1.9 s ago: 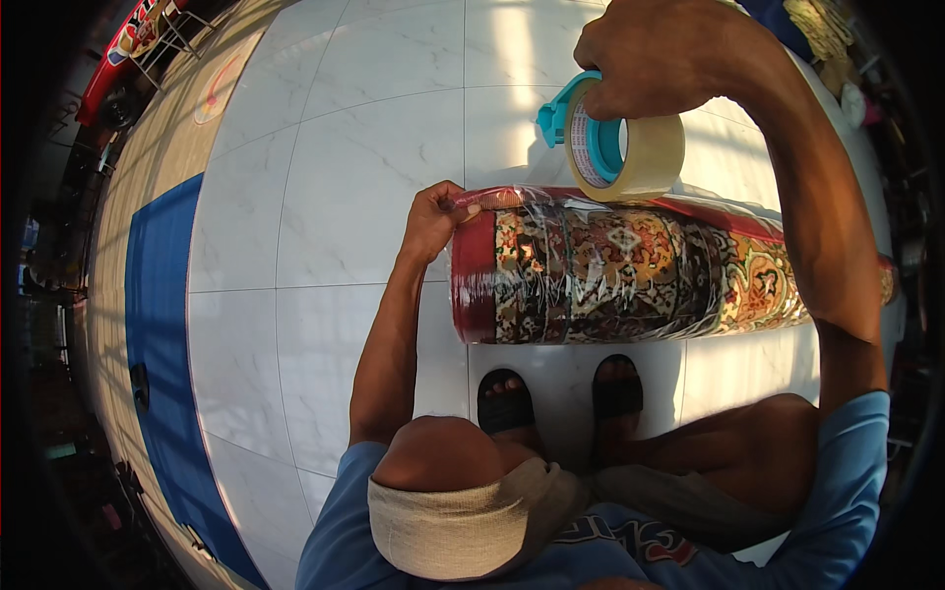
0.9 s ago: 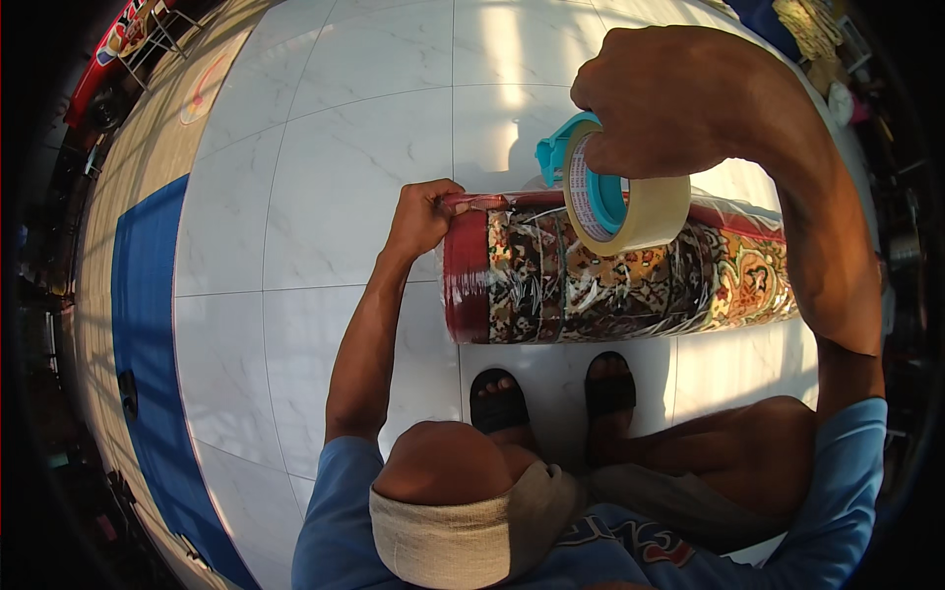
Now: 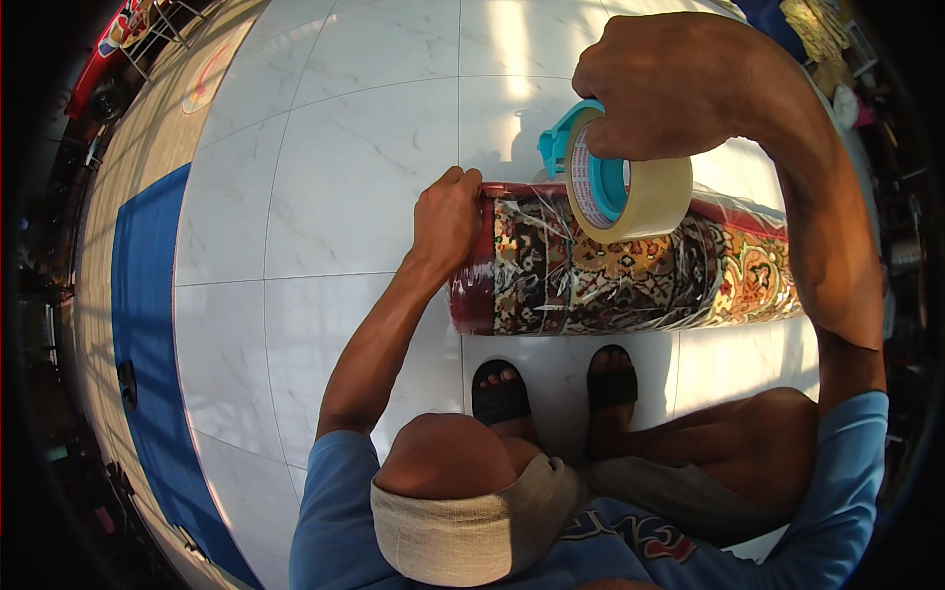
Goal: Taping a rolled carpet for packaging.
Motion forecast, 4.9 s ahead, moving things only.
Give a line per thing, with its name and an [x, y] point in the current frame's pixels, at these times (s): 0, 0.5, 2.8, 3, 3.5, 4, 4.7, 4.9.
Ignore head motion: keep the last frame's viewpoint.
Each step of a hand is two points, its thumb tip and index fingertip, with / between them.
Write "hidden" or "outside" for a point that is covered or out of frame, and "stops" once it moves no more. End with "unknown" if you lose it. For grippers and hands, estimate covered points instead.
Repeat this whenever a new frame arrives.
teal tape dispenser with tape roll: [613, 173] [614, 170] [583, 303] [584, 305] [586, 304] [566, 338] [569, 355] [561, 362]
rolled patterned carpet in plastic wrap: [647, 264] [648, 266] [677, 265] stops
left hand: [470, 197]/[469, 191] [520, 233]/[509, 222] [519, 252]/[512, 222] [510, 257]/[503, 230] [523, 296]/[497, 226] [525, 311]/[509, 225] [527, 302]/[509, 217] [523, 299]/[509, 220]
right hand: [625, 117]/[653, 121] [622, 125]/[643, 125] [616, 311]/[625, 290] [620, 324]/[625, 296] [610, 315]/[610, 291] [595, 354]/[597, 294] [597, 379]/[604, 336] [593, 382]/[595, 341]

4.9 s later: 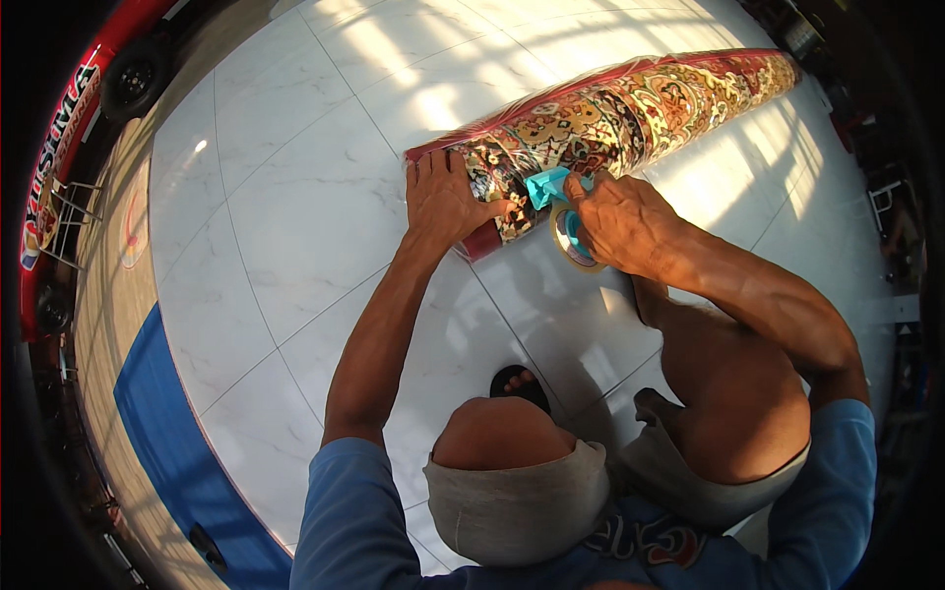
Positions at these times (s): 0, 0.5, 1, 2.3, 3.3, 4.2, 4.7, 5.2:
teal tape dispenser with tape roll: [567, 218] [574, 177] [570, 214] [538, 221] [542, 230] [561, 244] [619, 279] [619, 266]
left hand: [506, 211]/[458, 159] [512, 212]/[457, 158] [508, 211]/[458, 161] [509, 214]/[476, 206] [528, 224]/[538, 228] [500, 223]/[522, 186] [503, 233]/[527, 188] [528, 217]/[524, 169]
right hand: [603, 219]/[580, 181] [592, 169]/[575, 122] [613, 217]/[589, 182] [564, 255]/[553, 219] [539, 262]/[554, 224] [542, 222]/[554, 215] [613, 263]/[612, 246] [626, 284]/[617, 231]

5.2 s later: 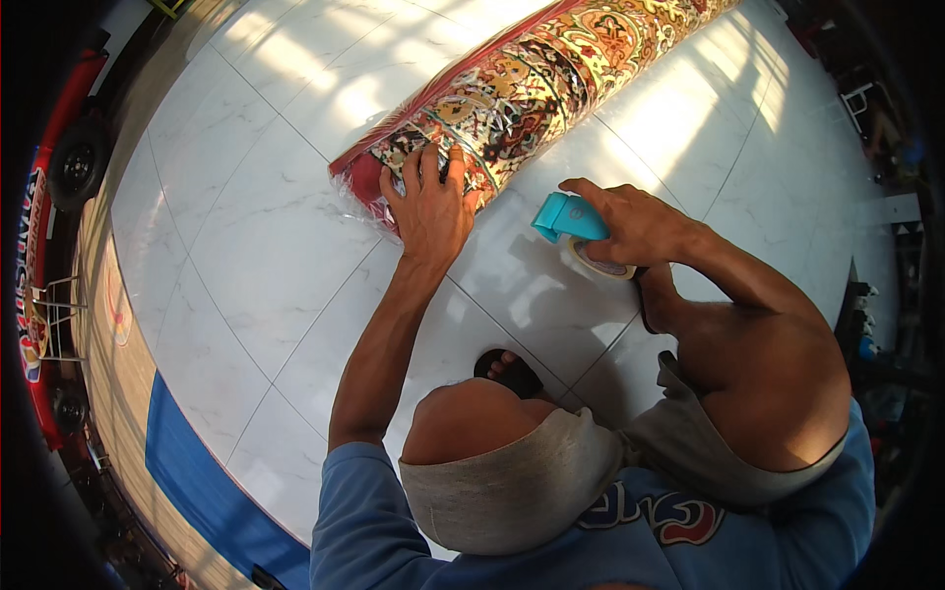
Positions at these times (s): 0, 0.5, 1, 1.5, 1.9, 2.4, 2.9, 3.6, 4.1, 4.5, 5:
teal tape dispenser with tape roll: [580, 230] [553, 224] [529, 261] [556, 272] [547, 276] [527, 266] [545, 268] [532, 289] [538, 285] stops
left hand: [474, 196]/[455, 149] [509, 253]/[497, 241] [539, 289]/[509, 243] [559, 292]/[539, 244] [560, 299]/[529, 249] [545, 283]/[512, 254] [554, 287]/[525, 249] [535, 286]/[506, 262] [562, 287]/[513, 269] [568, 285]/[517, 268] [537, 271]/[513, 255]
right hand: [591, 249]/[572, 192] [575, 259]/[545, 202] [553, 289]/[520, 240] [568, 280]/[552, 258] [558, 301]/[533, 265] [568, 259]/[529, 212] [569, 268]/[537, 241] [551, 263]/[532, 247] [543, 259]/[535, 253] [544, 256]/[538, 250] [540, 247]/[534, 237]

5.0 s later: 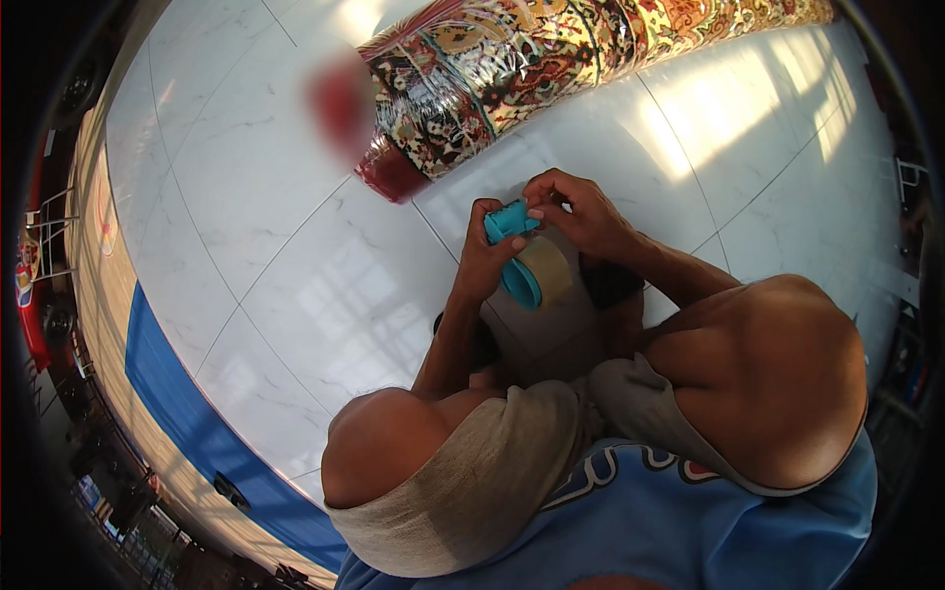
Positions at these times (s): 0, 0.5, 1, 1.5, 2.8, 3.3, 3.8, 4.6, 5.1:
teal tape dispenser with tape roll: [524, 254] [523, 262] [524, 267] [520, 268] [491, 303] [496, 295] [520, 258] [523, 244] [523, 235]
left hand: [524, 237]/[503, 210] [504, 227]/[530, 211] [496, 222]/[533, 219] [477, 212]/[537, 237] [491, 282]/[477, 245] [525, 285]/[485, 254] [534, 243]/[511, 224] [533, 221]/[511, 216] [531, 210]/[508, 205]
right hand: [534, 212]/[530, 199] [529, 213]/[528, 209] [524, 215]/[522, 208] [521, 205]/[521, 200] [511, 154]/[503, 148] [493, 157]/[488, 150] [471, 130]/[465, 123] [458, 110]/[469, 98] [480, 147]/[467, 140]

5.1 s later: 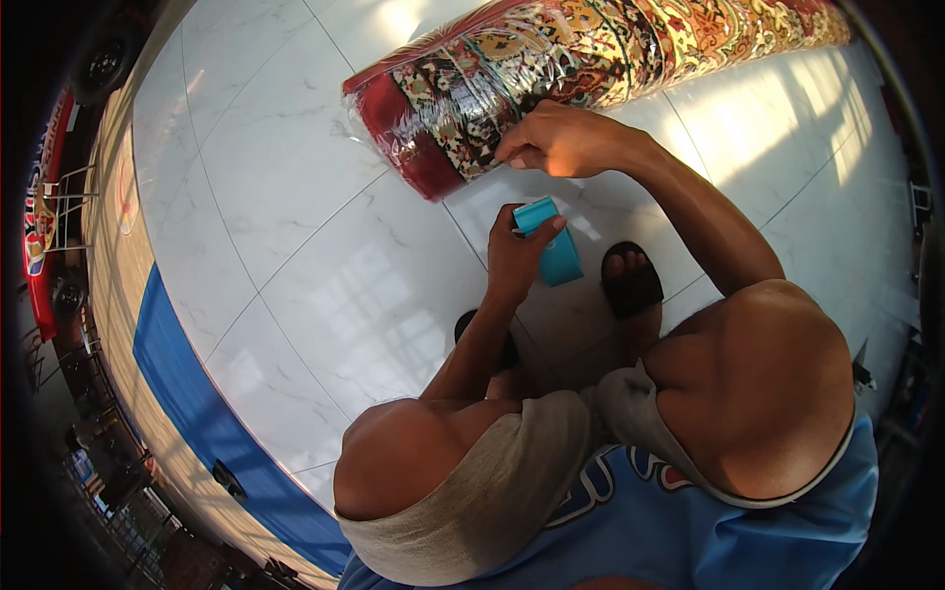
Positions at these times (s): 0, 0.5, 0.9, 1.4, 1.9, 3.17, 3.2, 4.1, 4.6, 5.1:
teal tape dispenser with tape roll: [549, 242] [547, 233] [541, 227] [544, 225] [548, 227] [548, 219] [547, 219] [580, 235] [596, 232] [597, 242]
left hand: [559, 217]/[536, 212] [552, 205]/[536, 206] [532, 197]/[525, 205] [509, 180]/[507, 175] [512, 178]/[514, 176] [509, 169]/[516, 179] [510, 169]/[517, 178] [495, 171]/[501, 185] [510, 174]/[513, 158] [508, 154]/[499, 130]
right hand: [514, 152]/[502, 145] [518, 151]/[494, 137] [564, 217]/[559, 197] [529, 206]/[528, 187] [532, 203]/[526, 186] [523, 182]/[521, 193] [524, 185]/[520, 196] [561, 196]/[545, 197] [579, 194]/[562, 187] [572, 220]/[560, 207]

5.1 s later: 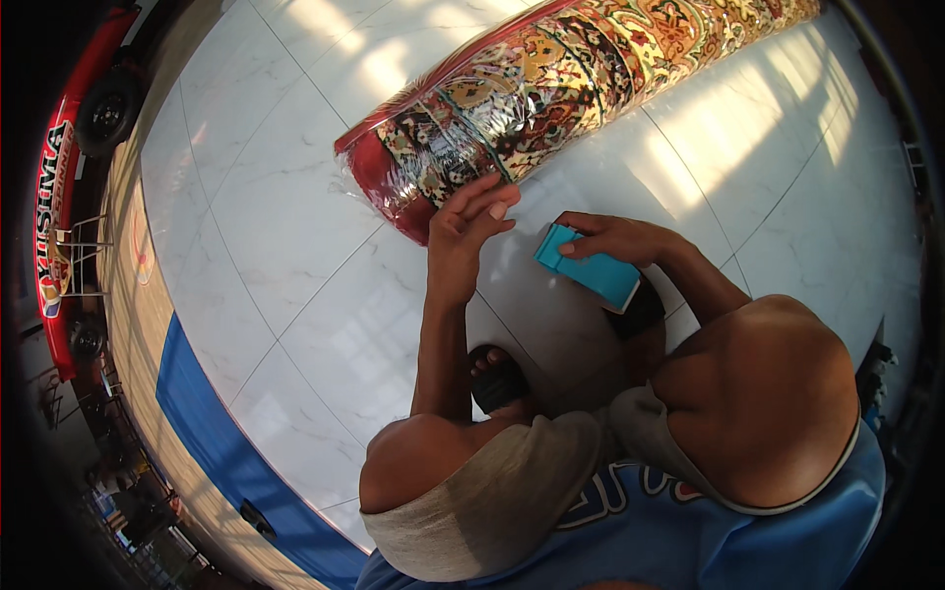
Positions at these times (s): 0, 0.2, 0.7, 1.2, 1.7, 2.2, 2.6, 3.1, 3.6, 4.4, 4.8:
teal tape dispenser with tape roll: [589, 268] [589, 274] [586, 284] [586, 284] [584, 290] [563, 288] [553, 289] [552, 297] [554, 300] [545, 291] [540, 276]
left hand: [492, 196]/[483, 173] [491, 179]/[477, 154] [463, 130]/[459, 105] [492, 183]/[441, 106] [456, 194]/[427, 126] [460, 235]/[448, 220] [520, 278]/[522, 262] [518, 275]/[520, 272] [522, 276]/[524, 280] [511, 261]/[514, 266] [510, 250]/[514, 256]
right hand: [561, 252]/[551, 239] [563, 261]/[551, 245] [561, 274]/[551, 260] [561, 272]/[553, 253] [561, 279]/[553, 260] [547, 282]/[536, 256] [547, 293]/[531, 255] [550, 307]/[532, 267] [553, 312]/[534, 269] [565, 328]/[515, 269] [546, 324]/[516, 230]

